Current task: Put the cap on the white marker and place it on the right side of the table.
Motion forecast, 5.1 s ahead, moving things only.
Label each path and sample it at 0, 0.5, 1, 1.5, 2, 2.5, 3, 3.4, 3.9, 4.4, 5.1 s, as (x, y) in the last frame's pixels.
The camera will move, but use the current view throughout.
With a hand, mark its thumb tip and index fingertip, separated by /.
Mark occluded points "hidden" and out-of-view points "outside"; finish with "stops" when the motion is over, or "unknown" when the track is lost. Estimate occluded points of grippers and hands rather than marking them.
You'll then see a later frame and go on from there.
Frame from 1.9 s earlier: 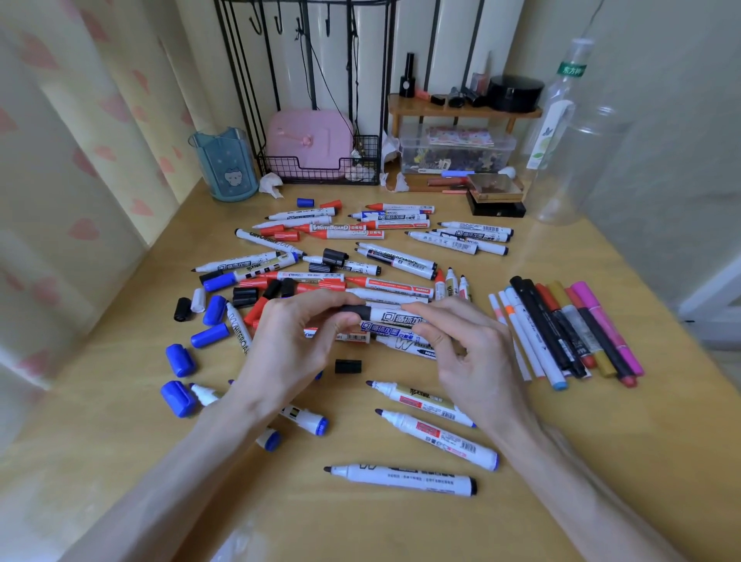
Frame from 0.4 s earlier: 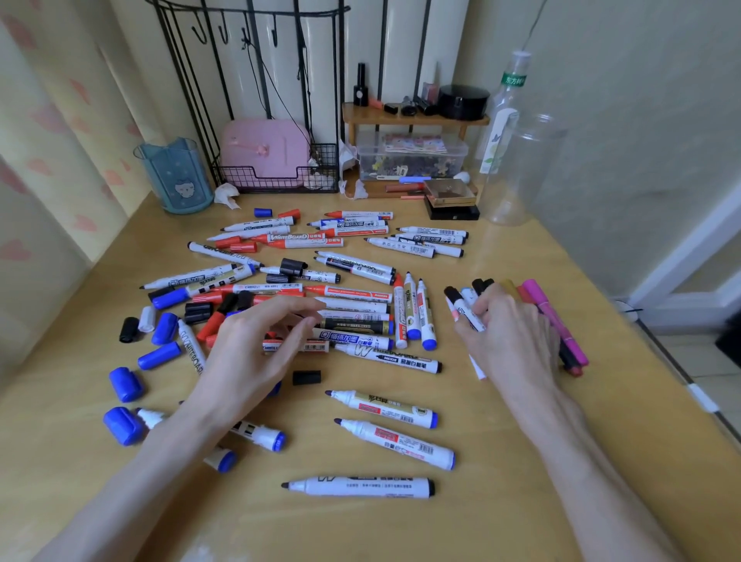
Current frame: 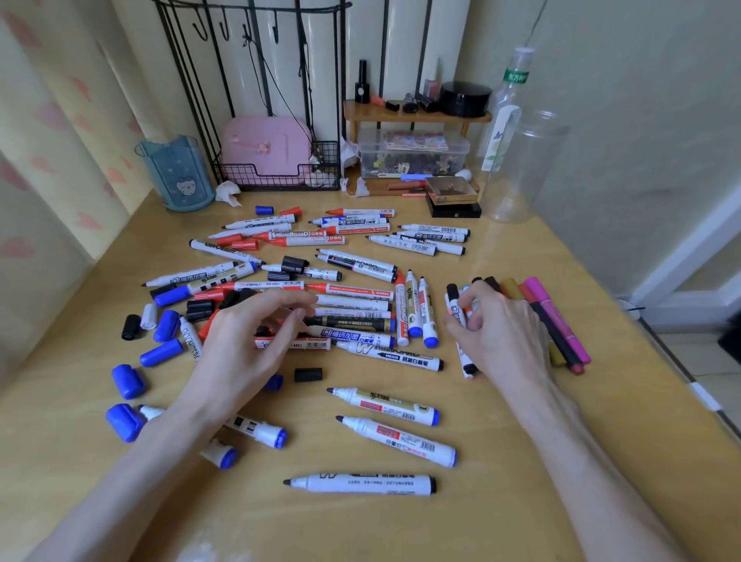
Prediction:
whiteboard marker with large W logo: (389, 355) (389, 355) (389, 355) (389, 350) (381, 340) (371, 338) (363, 333) (366, 335) (470, 304) (459, 315) (469, 336)
short black cap: (308, 374) (308, 374) (308, 374) (310, 372) (309, 341) (316, 337) (319, 332) (319, 326) (456, 284) hidden hidden
left hand: (297, 314)/(314, 297) (272, 304)/(292, 289) (255, 296)/(273, 284) (312, 378)/(311, 361) (309, 349)/(307, 333) (318, 343)/(321, 324) (314, 333)/(318, 322) (316, 327)/(326, 312) (321, 331)/(334, 309) (306, 323)/(325, 301) (257, 266)/(270, 254)
right hand: (445, 310)/(463, 299) (440, 319)/(451, 307) (397, 352)/(406, 349) (398, 361)/(401, 351) (393, 348)/(393, 338) (378, 341)/(376, 331) (382, 333)/(370, 311) (359, 341)/(362, 326) (463, 299)/(476, 293) (439, 301)/(442, 294) (403, 247)/(402, 237)

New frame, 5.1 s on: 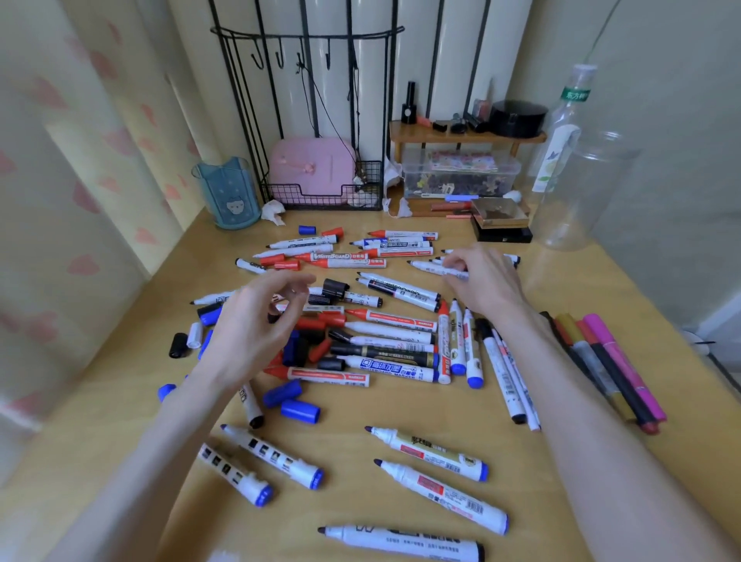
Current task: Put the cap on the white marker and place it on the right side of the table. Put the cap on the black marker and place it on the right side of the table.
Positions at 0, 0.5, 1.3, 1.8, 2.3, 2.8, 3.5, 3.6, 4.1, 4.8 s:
white-barreled black-tip marker: (443, 269) (422, 257) (388, 272) (382, 278) (373, 283) (409, 260) (396, 272) (395, 275) (399, 279) (429, 283)
black marker cap: (336, 285) (332, 281) (335, 285) (343, 283) (337, 284) (306, 266) (323, 295) (323, 296) (324, 300) (333, 300)
left hand: (300, 293)/(313, 281) (328, 286)/(329, 275) (336, 295)/(335, 286) (338, 283)/(346, 282) (330, 285)/(341, 284) (304, 270)/(312, 266) (311, 296)/(323, 280) (313, 296)/(321, 282) (308, 294)/(318, 278) (287, 278)/(304, 269)
right hand: (446, 274)/(446, 263) (430, 258)/(428, 248) (400, 274)/(387, 269) (392, 278)/(377, 270) (389, 281)/(375, 269) (427, 262)/(411, 252) (405, 274)/(396, 266) (404, 277)/(394, 269) (408, 282)/(399, 271) (444, 281)/(438, 273)

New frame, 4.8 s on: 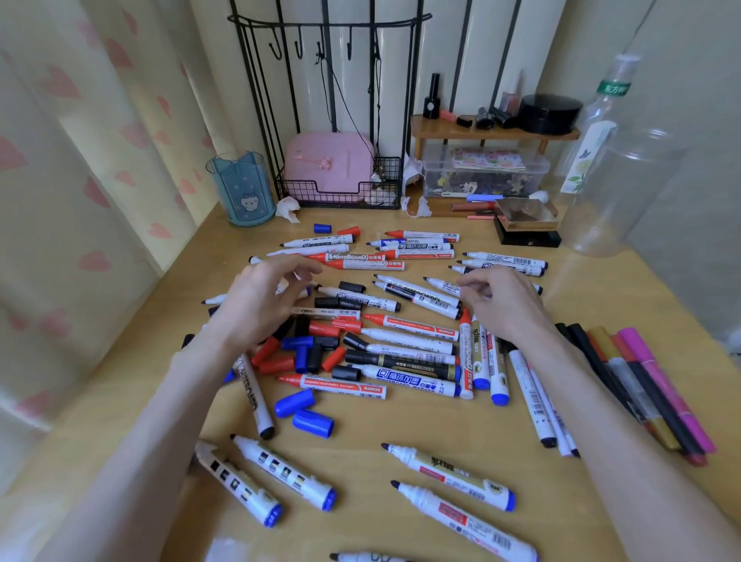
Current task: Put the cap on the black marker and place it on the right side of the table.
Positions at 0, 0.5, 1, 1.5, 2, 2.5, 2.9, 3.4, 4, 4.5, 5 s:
white-barreled black-tip marker: (452, 290) (464, 299) stops
all-white marker: (309, 250) (309, 250) (309, 250) (309, 250) (309, 250) (309, 250) (309, 250) (294, 252) (290, 234) (339, 277) (379, 304)
white cap: (205, 337) (205, 337) (205, 337) (205, 337) (205, 337) (205, 337) (205, 337) (205, 337) (205, 337) (200, 350) (242, 291)
left hand: (301, 280)/(319, 271) (257, 285)/(274, 283) (221, 309)/(238, 305) (214, 291)/(229, 289) (233, 285)/(248, 282) (262, 287)/(276, 286) (261, 284)/(274, 283) (214, 268)/(228, 265) (206, 277)/(219, 275) (214, 342)/(198, 347) (243, 297)/(247, 297)
right hand: (466, 287)/(460, 278) (428, 293)/(425, 287) (374, 361)/(382, 353) (366, 353)/(376, 348) (372, 335)/(379, 338) (386, 270)/(386, 254) (356, 257)/(351, 246) (295, 253)/(296, 248) (293, 233)/(297, 236) (339, 280)/(329, 274) (379, 313)/(365, 288)

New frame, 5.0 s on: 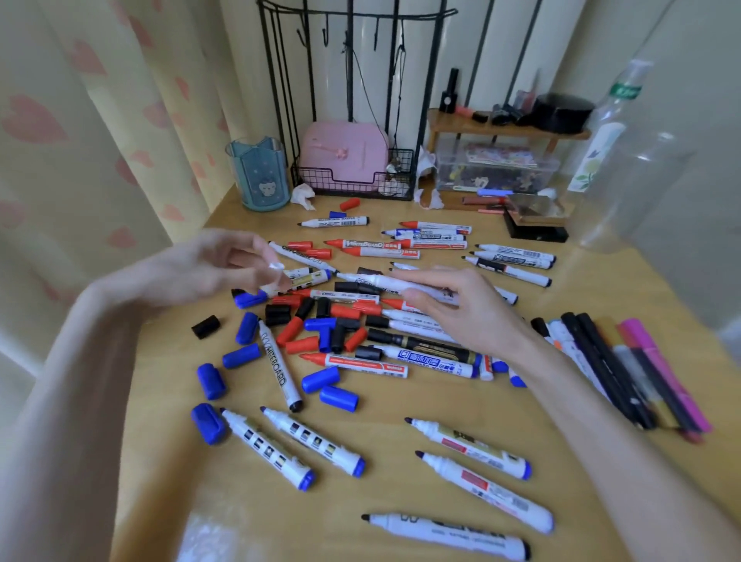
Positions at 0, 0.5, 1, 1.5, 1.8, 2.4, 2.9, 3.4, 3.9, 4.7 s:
all-white marker: (405, 287) (443, 303) (447, 298) (450, 302) (456, 301) (581, 352) (578, 349) (575, 342) (572, 335) (572, 335)
white cap: (276, 270) (366, 292) (389, 291) (400, 299) (423, 291) (553, 305) (550, 313) stops
slim marker with black band: (430, 285) (430, 285) (430, 285) (430, 285) (430, 285) (430, 285) (430, 285) (430, 285) (430, 285) (434, 265)
left hand: (278, 275)/(279, 277) (375, 306)/(371, 292) (401, 299)/(405, 291) (412, 301)/(408, 307) (420, 305)/(424, 275) (431, 316)/(441, 293) (356, 265)/(374, 251) (332, 270)/(348, 260) (315, 266)/(330, 256) (367, 267)/(368, 265)
right hand: (406, 295)/(392, 272) (442, 313)/(430, 295) (441, 307)/(431, 287) (443, 309)/(439, 296) (457, 315)/(470, 313) (560, 340)/(577, 338) (556, 329)/(561, 312) (512, 305)/(514, 293) (442, 285)/(444, 284) (443, 268)/(445, 263)

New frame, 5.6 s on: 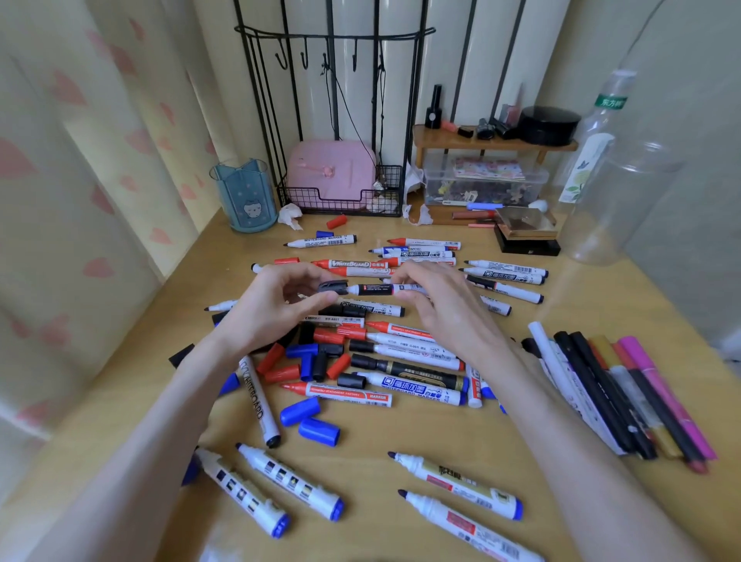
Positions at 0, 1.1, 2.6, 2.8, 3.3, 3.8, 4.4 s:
slim marker with black band: (388, 289) (393, 293) (410, 305) stops
slim white marker with WHITEBOARD lettering: hidden hidden (405, 280) (402, 283) (383, 284) (378, 290) (428, 276)
slim black cap with clip: (333, 286) (341, 287) (336, 280) (337, 282) (325, 282) (322, 282) (317, 274)
left hand: (336, 297)/(337, 288) (341, 291)/(344, 287) (338, 286)/(342, 279) (339, 288)/(344, 280) (332, 285)/(324, 297) (330, 283)/(326, 291) (320, 280)/(326, 282)
right hand: (398, 293)/(396, 287) (405, 295)/(392, 288) (424, 277)/(419, 278) (422, 281)/(417, 281) (399, 286)/(391, 279) (394, 291)/(383, 278) (437, 277)/(431, 268)

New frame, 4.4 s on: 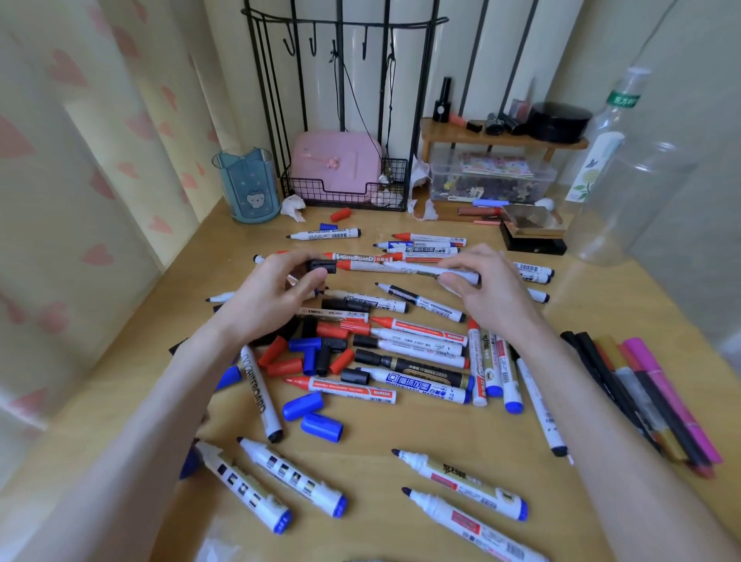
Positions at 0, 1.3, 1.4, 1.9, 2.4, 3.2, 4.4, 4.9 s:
white-barreled black-tip marker: hidden (449, 286) (443, 279) (398, 287) (398, 286) (405, 289) (460, 299) (460, 299)
slim white marker with WHITEBOARD lettering: (434, 271) (427, 296) stops
slim black cap with clip: (322, 267) (297, 269) (313, 273) (340, 276) (347, 282) (356, 284) (382, 279) (365, 298)
slim marker with black band: (534, 294) (534, 294) (534, 294) (534, 294) (534, 294) (534, 294) (534, 294) (523, 284)
left hand: (324, 272)/(331, 275) (297, 275)/(304, 267) (311, 280)/(319, 273) (338, 284)/(340, 280) (345, 288)/(348, 279) (352, 285)/(360, 288) (380, 288)/(383, 276) (359, 299)/(368, 289)
right hand: (443, 273)/(437, 264) (453, 287)/(456, 286) (446, 280)/(446, 277) (398, 287)/(394, 282) (394, 288)/(390, 281) (396, 285)/(390, 277) (498, 290)/(502, 276) (500, 289)/(500, 283)

